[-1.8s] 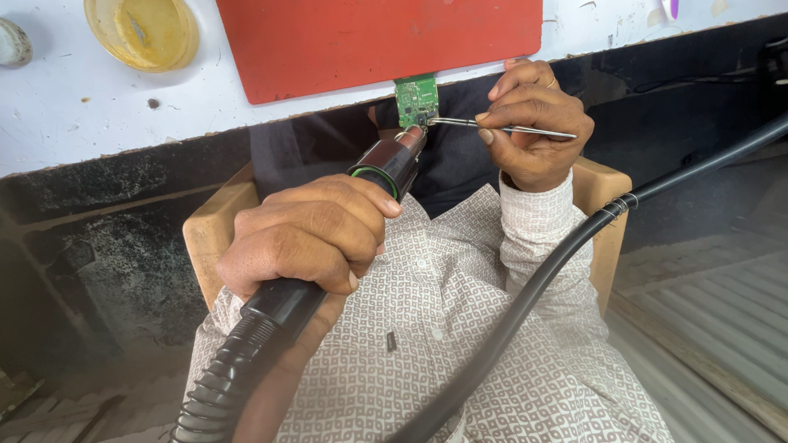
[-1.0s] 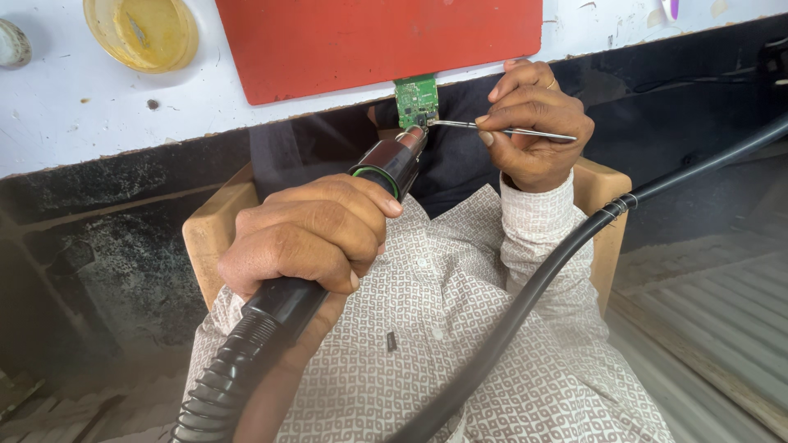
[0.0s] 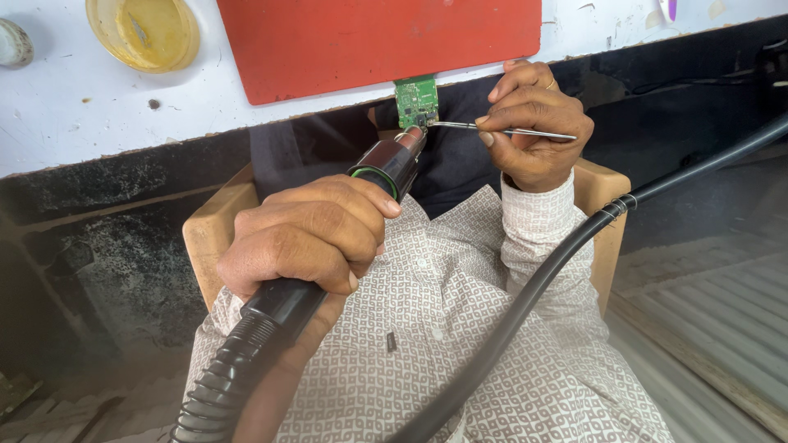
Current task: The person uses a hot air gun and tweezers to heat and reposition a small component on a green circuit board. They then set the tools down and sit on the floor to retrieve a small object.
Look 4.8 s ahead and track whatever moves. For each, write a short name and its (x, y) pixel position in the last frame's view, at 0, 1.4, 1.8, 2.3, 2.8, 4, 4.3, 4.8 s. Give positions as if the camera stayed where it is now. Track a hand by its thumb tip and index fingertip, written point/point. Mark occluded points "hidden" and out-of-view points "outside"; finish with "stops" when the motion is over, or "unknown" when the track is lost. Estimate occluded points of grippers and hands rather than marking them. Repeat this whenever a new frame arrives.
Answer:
black hot air gun with hose: (339, 231) hidden (339, 228) (338, 228) (338, 228) (361, 244) stops
curved metal tweezers: (504, 129) (511, 127) (507, 128) (504, 128) (506, 127) (485, 153) (480, 144) (474, 139)
right hand: (479, 133)/(485, 122) (481, 128)/(493, 119) (478, 131)/(486, 120) (478, 131)/(486, 120) (479, 130)/(487, 119) (476, 163)/(479, 140) (468, 148)/(471, 129) (465, 144)/(469, 129)

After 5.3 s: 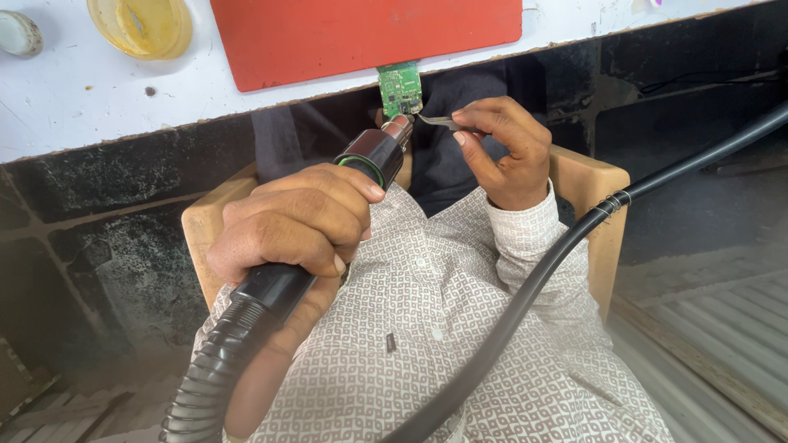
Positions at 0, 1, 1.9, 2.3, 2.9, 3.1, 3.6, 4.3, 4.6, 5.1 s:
left hand: (374, 250)/(333, 262) (371, 251)/(330, 260) (366, 251)/(329, 260) (372, 247)/(333, 255) (374, 251)/(331, 251) (366, 257)/(322, 254) (360, 257)/(323, 259) stops

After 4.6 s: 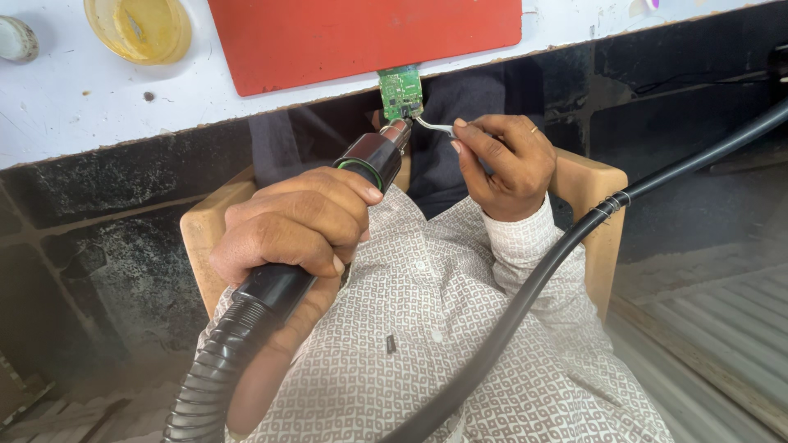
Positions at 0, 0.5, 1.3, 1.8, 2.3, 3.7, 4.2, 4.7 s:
black hot air gun with hose: (324, 220) (323, 220) (309, 218) (225, 60) (690, 171) hidden hidden hidden
curved metal tweezers: (463, 134) (462, 134) (488, 128) (429, 244) hidden hidden hidden hidden
left hand: (368, 261)/(333, 263) (364, 264)/(329, 265) (357, 254)/(318, 261) (285, 96)/(256, 49) (704, 146)/(745, 134) (334, 170)/(305, 146) (339, 160)/(303, 131) (337, 148)/(302, 109)
right hand: (456, 136)/(460, 124) (456, 136)/(459, 124) (477, 132)/(488, 115) (415, 240)/(404, 224) outside unknown

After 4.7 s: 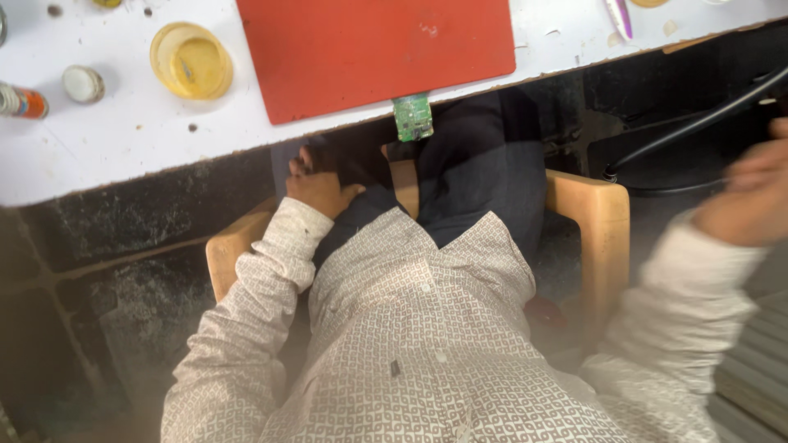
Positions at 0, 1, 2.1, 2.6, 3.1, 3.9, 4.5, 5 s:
left hand: (360, 194)/(327, 159) (355, 181)/(324, 138) (358, 180)/(328, 138) (363, 185)/(339, 177) (366, 185)/(337, 159) (370, 181)/(342, 144) (363, 250)/(336, 218) (367, 250)/(348, 214)
right hand: (751, 169)/(731, 144) outside unknown

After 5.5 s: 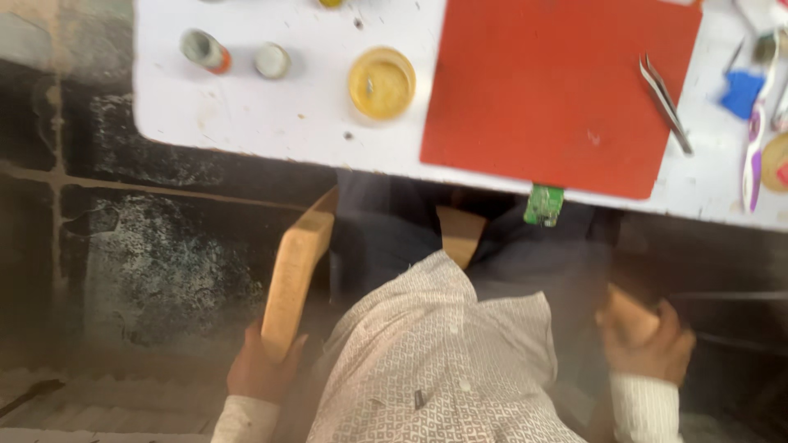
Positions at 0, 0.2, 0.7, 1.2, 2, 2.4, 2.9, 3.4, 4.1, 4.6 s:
left hand: (305, 338)/(263, 313) (308, 337)/(268, 322) (337, 375)/(299, 364) (298, 399)/(274, 386) outside (139, 173)/(143, 145) (237, 123)/(241, 97) (253, 121)/(256, 99) (249, 124)/(249, 105) (250, 122)/(248, 103)
right hand: (599, 314)/(663, 299) (612, 313)/(675, 298) (555, 306)/(585, 251) (401, 286)/(424, 233) (171, 322)/(201, 315) (169, 128)/(189, 132) (310, 127)/(323, 126) (337, 125)/(351, 122) (300, 176)/(320, 173) (324, 180)/(345, 184)

